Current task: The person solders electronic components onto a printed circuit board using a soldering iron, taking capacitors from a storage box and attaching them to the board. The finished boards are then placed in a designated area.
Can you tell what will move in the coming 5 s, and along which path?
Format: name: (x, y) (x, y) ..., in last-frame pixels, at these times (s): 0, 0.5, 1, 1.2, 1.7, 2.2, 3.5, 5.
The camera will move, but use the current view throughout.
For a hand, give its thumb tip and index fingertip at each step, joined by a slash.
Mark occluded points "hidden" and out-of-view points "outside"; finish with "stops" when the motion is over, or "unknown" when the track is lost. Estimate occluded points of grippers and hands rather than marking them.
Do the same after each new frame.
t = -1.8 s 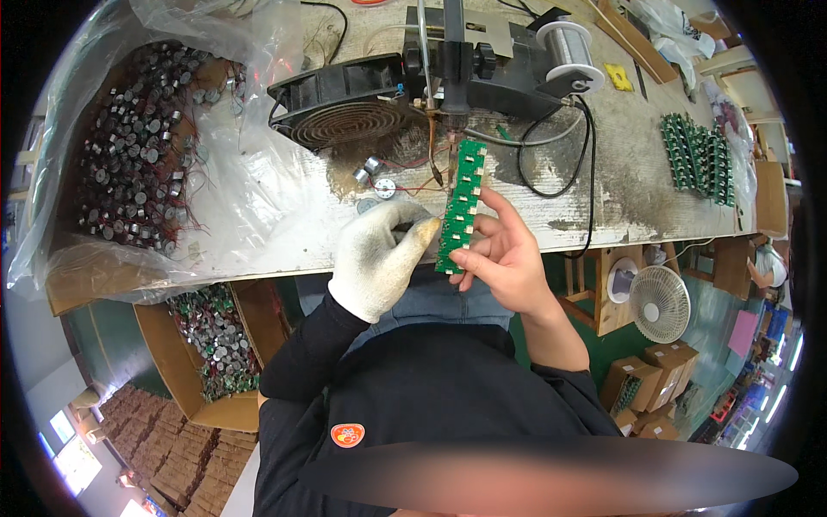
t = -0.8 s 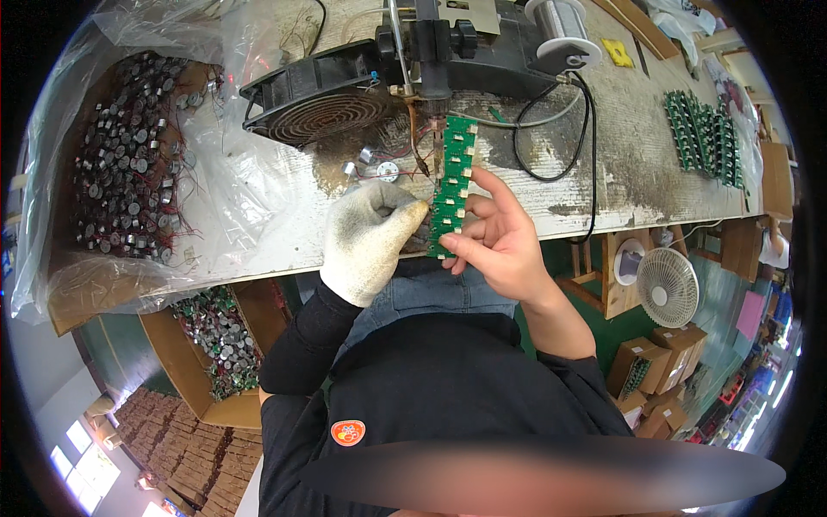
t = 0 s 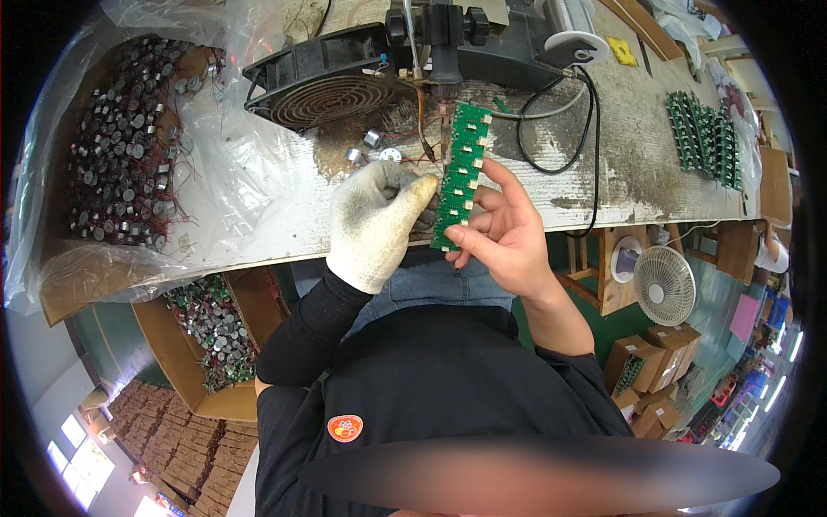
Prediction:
green circuit board strip: (461, 177) (452, 176) (479, 161) (478, 156) (478, 160) (463, 162) (461, 154) (461, 154)
left hand: (428, 182)/(420, 193) (417, 183)/(415, 188) (198, 210)/(183, 206) (181, 176)/(168, 174) (159, 151)/(167, 143) (331, 206)/(333, 195) (419, 183)/(423, 194) (419, 180)/(423, 190)
right hand: (456, 234)/(475, 158) (448, 232)/(467, 158) (473, 206)/(489, 144) (471, 201)/(488, 141) (472, 204)/(490, 142) (458, 212)/(476, 144) (458, 210)/(477, 136) (456, 208)/(477, 135)

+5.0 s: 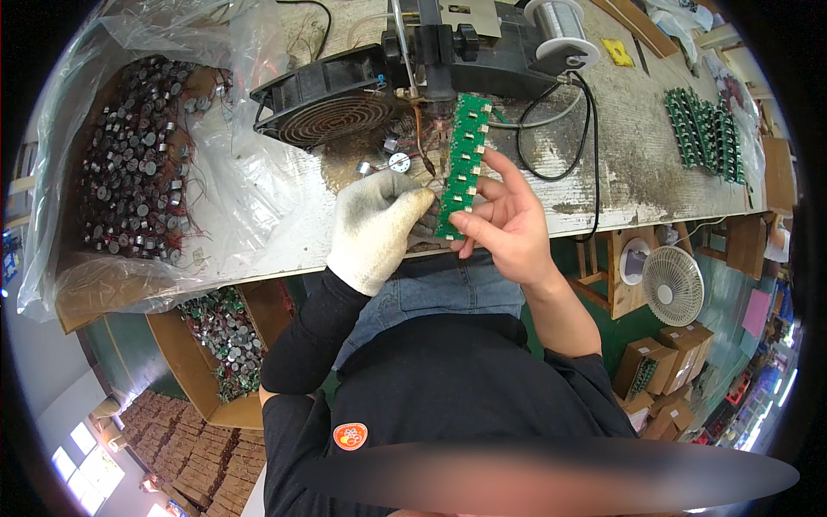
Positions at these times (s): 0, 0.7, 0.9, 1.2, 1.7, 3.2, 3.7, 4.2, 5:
silver cylindrical component with wires: hidden hidden hidden hidden hidden (238, 94) (244, 181) hidden hidden
left hand: (422, 194)/(427, 203) (421, 198)/(426, 207) (423, 200)/(425, 209) (431, 204)/(426, 212) (436, 201)/(432, 210) (207, 92)/(208, 88) (211, 183)/(217, 171) (371, 217)/(376, 206) (422, 215)/(426, 216)

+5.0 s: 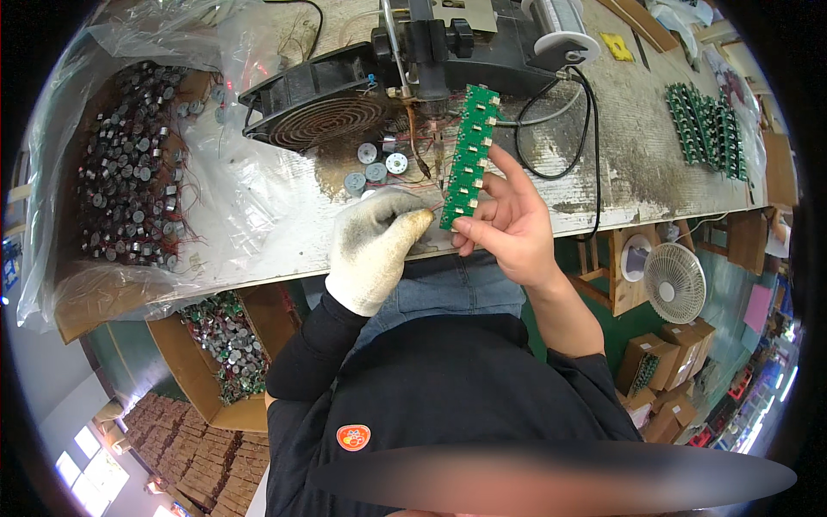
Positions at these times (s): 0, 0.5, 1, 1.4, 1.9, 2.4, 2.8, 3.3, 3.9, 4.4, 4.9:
green circuit board strip: (470, 158) (469, 151) (472, 144) (469, 151) (468, 153) (470, 153) (482, 146) (487, 138) (485, 140) (483, 142) (473, 148)
left hand: (420, 217)/(424, 218) (419, 207)/(428, 209) (418, 202)/(427, 205) (417, 205)/(423, 209) (419, 200)/(425, 206) (422, 196)/(429, 201) (397, 236)/(380, 187) (194, 209)/(185, 204) (217, 202)/(215, 203) (320, 212)/(319, 199) (414, 215)/(410, 212)
right hand: (465, 225)/(485, 143) (462, 218)/(486, 138) (461, 215)/(487, 132) (457, 219)/(483, 138) (455, 222)/(481, 141) (457, 221)/(486, 141) (467, 209)/(499, 141) (470, 195)/(498, 130) (470, 198)/(498, 134) (468, 203)/(497, 136) (462, 216)/(487, 139)

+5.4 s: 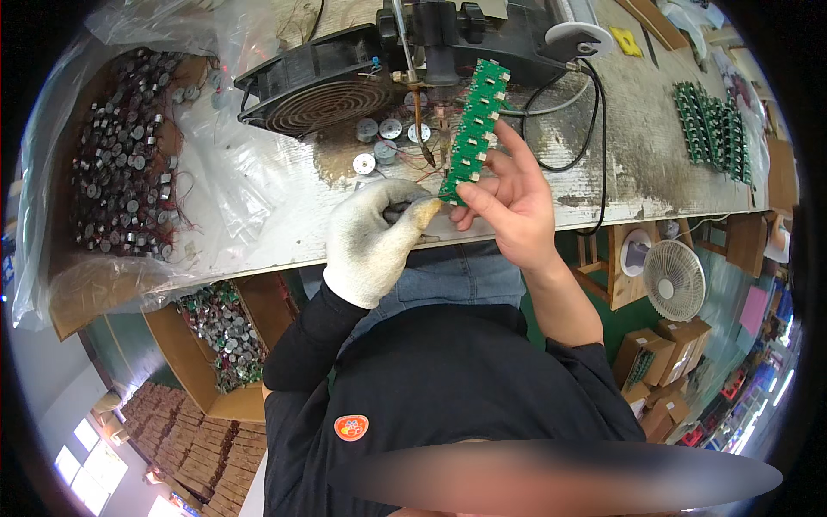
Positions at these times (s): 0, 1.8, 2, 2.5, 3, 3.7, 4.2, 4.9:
green circuit board strip: (474, 132) (482, 125) (487, 122) (490, 120) (490, 119) (484, 125) (483, 121) (483, 206)
left hand: (430, 207)/(424, 203) (422, 191)/(422, 195) (424, 186)/(423, 191) (427, 186)/(427, 190) (426, 184)/(427, 190) (419, 185)/(418, 185) (418, 181)/(419, 182) (438, 259)/(432, 242)
right hand: (467, 192)/(490, 122) (468, 188)/(497, 114) (471, 185)/(501, 111) (472, 184)/(506, 109) (472, 184)/(504, 109) (467, 189)/(501, 115) (466, 188)/(499, 112) (486, 260)/(500, 191)

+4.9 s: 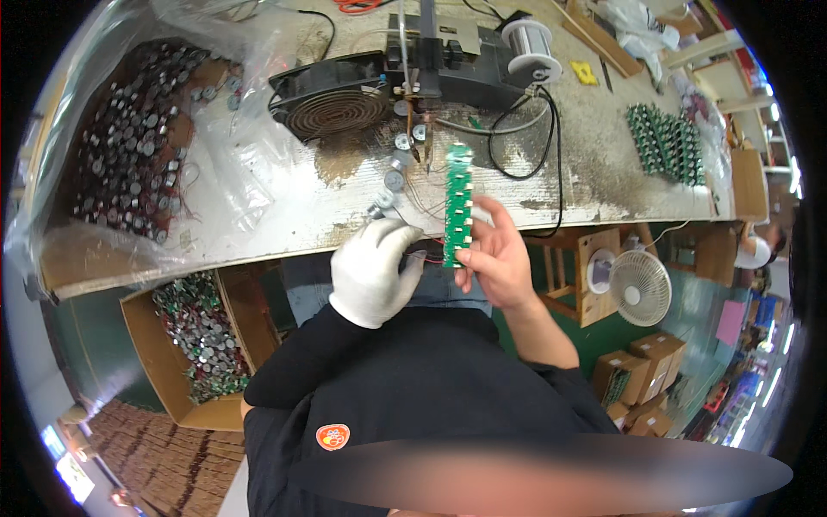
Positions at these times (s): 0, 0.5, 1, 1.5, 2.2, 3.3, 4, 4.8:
green circuit board strip: (459, 207) (457, 182) (456, 175) (442, 293) (186, 218) (197, 163) (182, 173) (220, 154)
left hand: (419, 252)/(415, 233) (432, 235)/(426, 233) (440, 239)/(438, 237) (448, 273)/(445, 248) (206, 210)/(224, 193) (185, 178)/(202, 160) (193, 172)/(198, 159) (199, 177)/(202, 160)
right hand: (462, 251)/(473, 196) (465, 225)/(469, 195) (467, 216)/(467, 193) (454, 331)/(467, 303) (223, 182)/(230, 198) (204, 146)/(203, 154) (234, 127)/(222, 141) (206, 154)/(228, 131)

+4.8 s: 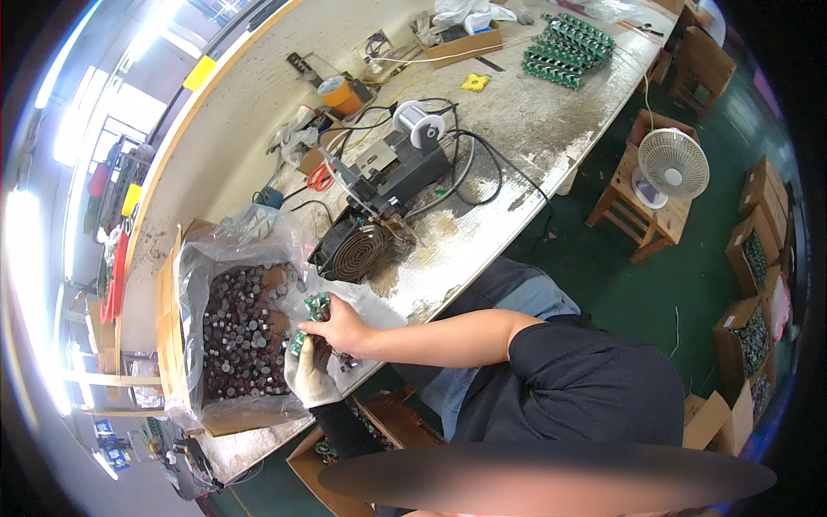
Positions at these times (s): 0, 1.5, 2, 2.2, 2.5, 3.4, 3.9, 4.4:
green circuit board strip: (310, 321) (296, 376) (331, 498) (360, 501) hidden hidden hidden hidden
left hand: (305, 340)/(301, 331) (318, 375)/(306, 365) (336, 494)/(333, 491) (369, 488)/(365, 487) (385, 479)/(391, 470) (321, 363)/(303, 374) stops
right hand: (301, 324)/(307, 305) (383, 372)/(359, 330) (447, 375)/(424, 369) (453, 370)/(431, 365) (476, 350)/(482, 347) (444, 47)/(452, 28) (509, 10)/outside (572, 45)/(592, 29)

